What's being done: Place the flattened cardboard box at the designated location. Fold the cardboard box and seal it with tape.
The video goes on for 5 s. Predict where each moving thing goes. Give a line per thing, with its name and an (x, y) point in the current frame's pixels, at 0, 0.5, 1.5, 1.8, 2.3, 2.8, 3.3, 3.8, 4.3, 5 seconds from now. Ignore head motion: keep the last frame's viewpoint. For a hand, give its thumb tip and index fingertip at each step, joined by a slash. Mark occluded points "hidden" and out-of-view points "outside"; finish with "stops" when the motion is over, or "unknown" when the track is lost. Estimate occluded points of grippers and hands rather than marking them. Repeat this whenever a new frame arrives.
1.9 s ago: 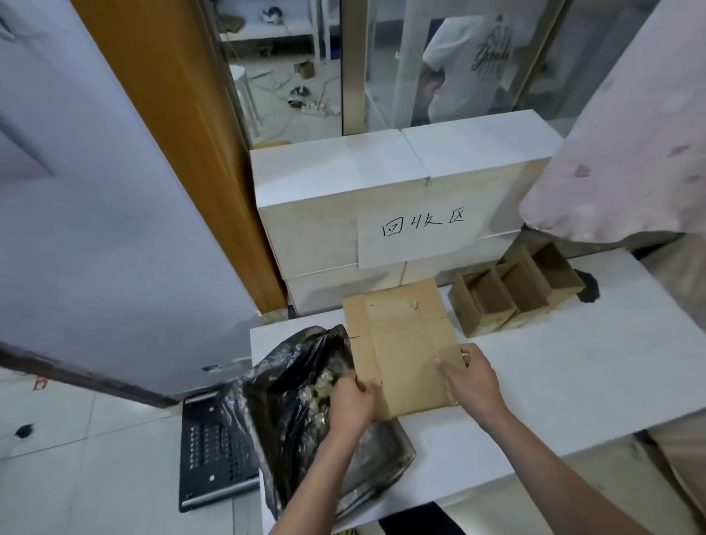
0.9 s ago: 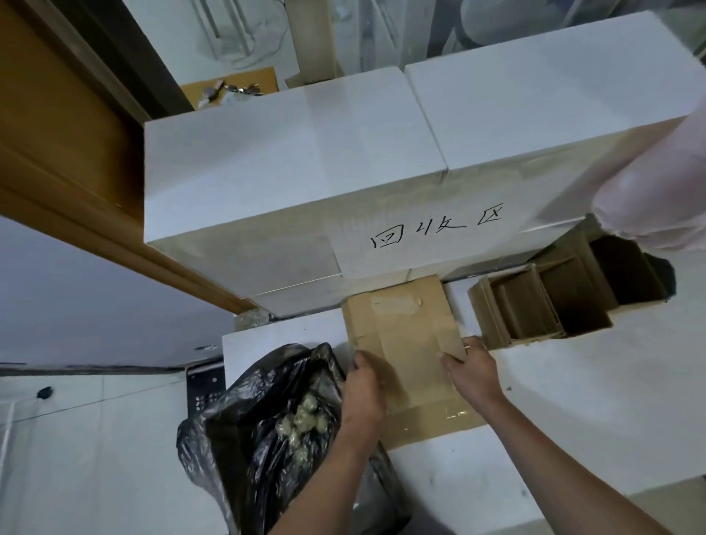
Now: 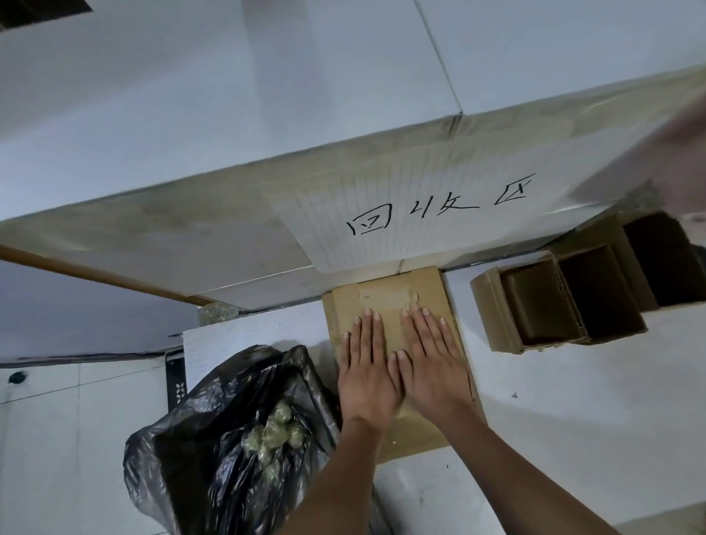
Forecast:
tall small cardboard box: (656, 259) (656, 259) (656, 259) (656, 259) (656, 259) (656, 259) (647, 258) (619, 262) (677, 286) outside
small open cardboard box: (529, 303) (529, 303) (529, 303) (529, 303) (529, 303) (529, 303) (526, 302) (516, 298) (574, 336) (663, 436)
small open cardboard box: (599, 293) (599, 293) (599, 293) (599, 293) (599, 293) (599, 293) (589, 299) (572, 294) (626, 328) (703, 413)
left hand: (392, 350)/(371, 318) (394, 349)/(371, 316) outside outside outside/(702, 513) outside/(622, 432) (616, 351)/(530, 325) (595, 331)/(509, 318) (662, 377)/(577, 362) outside/(670, 475)
right hand: (402, 347)/(411, 310) (402, 347)/(412, 307) outside outside outside outside (668, 315)/outside (629, 298)/(696, 256) (705, 342)/outside outside

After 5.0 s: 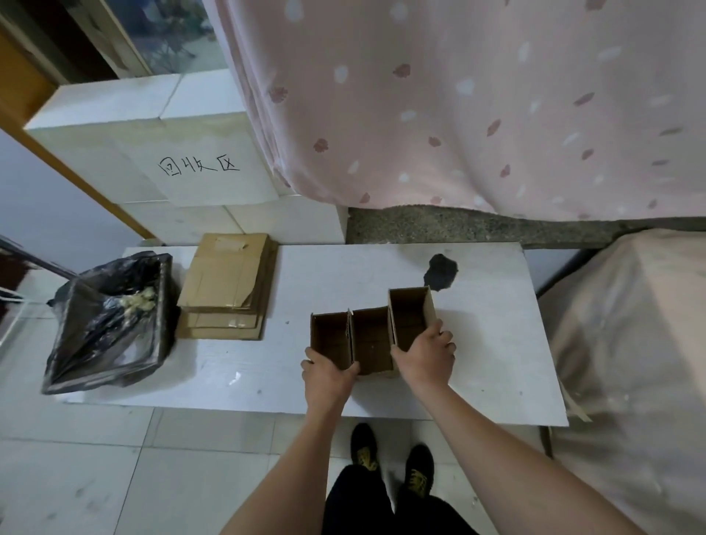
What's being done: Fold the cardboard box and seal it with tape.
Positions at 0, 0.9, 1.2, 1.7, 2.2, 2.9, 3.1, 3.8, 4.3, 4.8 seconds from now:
tall small cardboard box: (411, 317) (487, 304) (502, 301) (505, 323) (506, 348) stops
left hand: (357, 363)/(309, 348) (493, 294)/(464, 306) (523, 298)/(481, 307) (529, 341)/(496, 310) (517, 369)/(506, 317) (551, 361)/(510, 309) stops
right hand: (393, 344)/(441, 319) (508, 316)/(499, 324) (538, 321)/(513, 334) (542, 317)/(569, 276) (531, 361)/(525, 317) (531, 344)/(531, 328) (534, 345)/(536, 335) (536, 334)/(537, 333) (545, 340)/(542, 332) (557, 332)/(546, 338)

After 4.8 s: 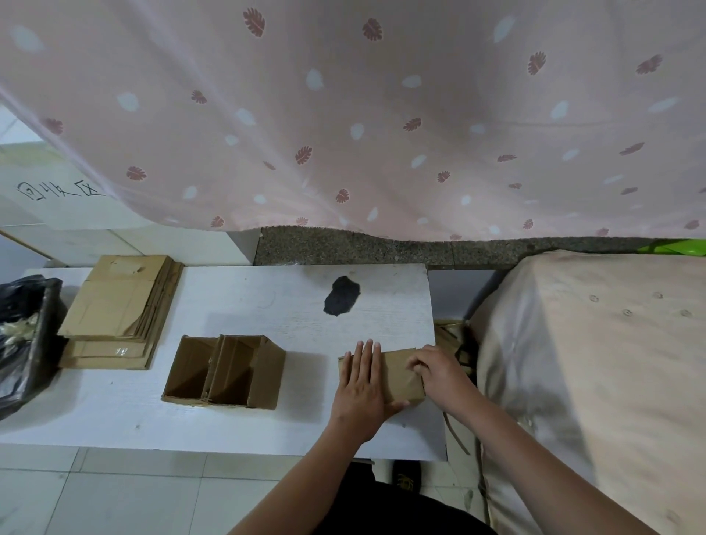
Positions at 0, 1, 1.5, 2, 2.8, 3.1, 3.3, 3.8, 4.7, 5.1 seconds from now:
tall small cardboard box: (386, 376) (396, 361) stops
strip of clear tape: hidden (425, 351) (406, 352) (405, 361) (395, 362) (402, 359) (415, 354) (428, 359) (424, 356) (444, 354)
left hand: (408, 398)/(374, 343) (400, 393)/(393, 338) (366, 393)/(369, 353) (403, 379)/(379, 337) stops
right hand: (421, 366)/(409, 372) (439, 340)/(435, 344) (412, 353)/(412, 356) (411, 352)/(408, 358) (397, 356)/(390, 356) (401, 358)/(406, 359) (422, 351)/(417, 348) (428, 349)/(421, 359) (418, 352)/(403, 360) (451, 354)/(453, 355)

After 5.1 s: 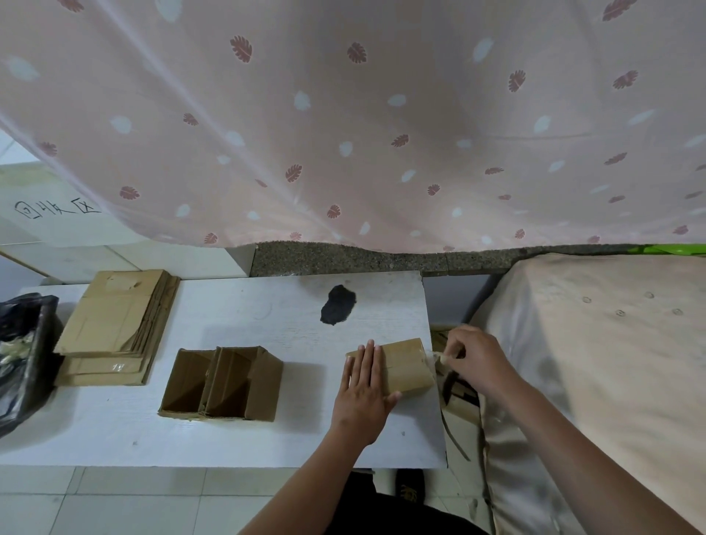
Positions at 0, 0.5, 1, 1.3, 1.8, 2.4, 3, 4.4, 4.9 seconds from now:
strip of clear tape: (440, 360) (436, 365) (431, 364) (441, 369) (411, 370) (418, 373) (405, 365) (325, 379) (150, 442)
left hand: (399, 389)/(374, 346) (396, 388)/(372, 346) (386, 394)/(368, 351) (380, 393)/(362, 349) (367, 406)/(348, 344) (377, 410)/(364, 350) (393, 390)/(369, 349) (288, 381)/(264, 354) (75, 463)/(68, 439)
right hand: (447, 359)/(449, 360) (442, 375)/(435, 366) (437, 367)/(441, 368) (451, 369)/(441, 360) (402, 375)/(413, 368) (408, 378)/(418, 380) (403, 360)/(399, 362) (307, 397)/(318, 389) (136, 448)/(141, 434)

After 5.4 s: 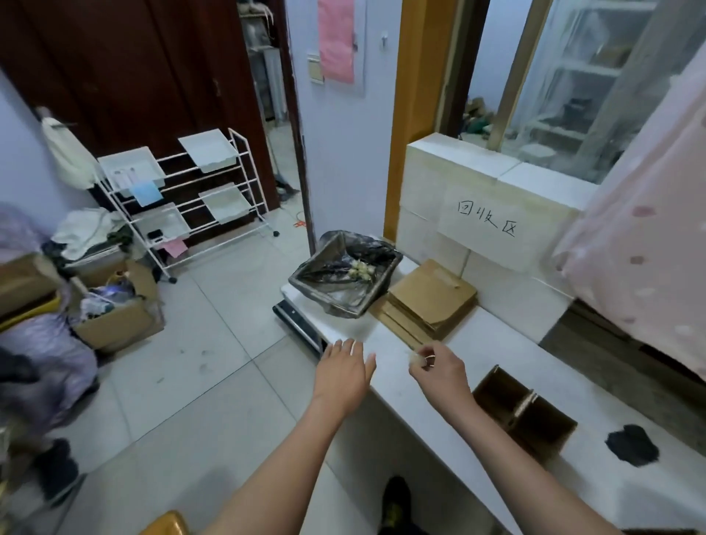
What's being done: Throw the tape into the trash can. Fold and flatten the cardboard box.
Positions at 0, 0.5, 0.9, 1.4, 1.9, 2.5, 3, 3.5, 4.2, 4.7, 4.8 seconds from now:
strip of clear tape: (420, 360) (361, 285) (355, 259) (346, 252) (347, 262) hidden hidden hidden hidden hidden hidden
left hand: (370, 352)/(357, 343) (322, 283)/(317, 284) (314, 256)/(310, 261) (324, 229)/(323, 233) (324, 227)/(325, 232) (322, 237)/(322, 241) (349, 259)/(350, 258) (370, 287)/(372, 288) (457, 401)/(461, 396) outside/(588, 515) outside/(606, 526)
right hand: (412, 360)/(416, 351) (355, 287)/(360, 278) (350, 259)/(354, 255) (342, 255)/(349, 249) (345, 265)/(346, 266) (340, 239)/(351, 243) (359, 267)/(373, 273) (391, 303)/(407, 313) (482, 447)/(495, 459) outside outside

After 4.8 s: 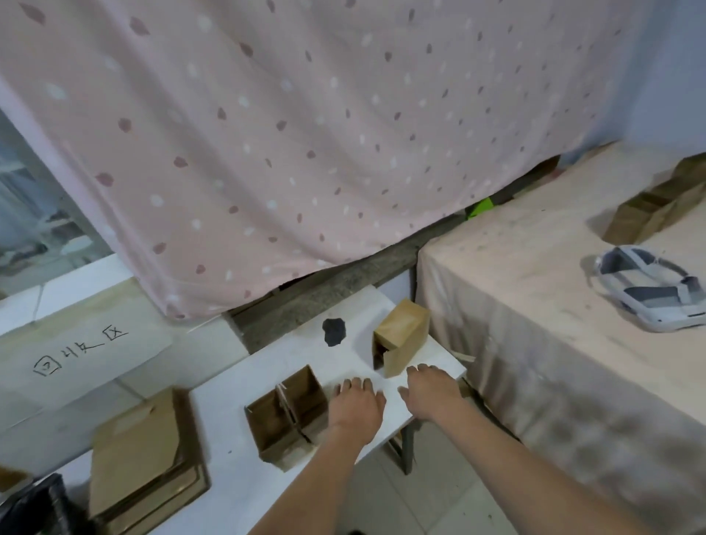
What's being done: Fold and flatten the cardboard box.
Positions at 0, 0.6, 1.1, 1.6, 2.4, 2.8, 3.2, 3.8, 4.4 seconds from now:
tall small cardboard box: (400, 338) (403, 335) (406, 339) (378, 339) (396, 353) (403, 344) (403, 353) stops
left hand: (374, 391)/(364, 384) (368, 340)/(365, 345) (356, 353)/(355, 355) (344, 321)/(355, 330) (374, 325)/(382, 336) (389, 308)/(389, 319) (402, 333)/(391, 340) (393, 344)/(391, 347) (391, 345)/(381, 345)
right hand: (400, 384)/(412, 377) (414, 328)/(393, 305) (401, 335)/(377, 320) (399, 312)/(378, 290) (421, 317)/(408, 308) (417, 321)/(413, 325) (402, 326)/(406, 329) (414, 321)/(426, 322) (420, 318)/(429, 319)

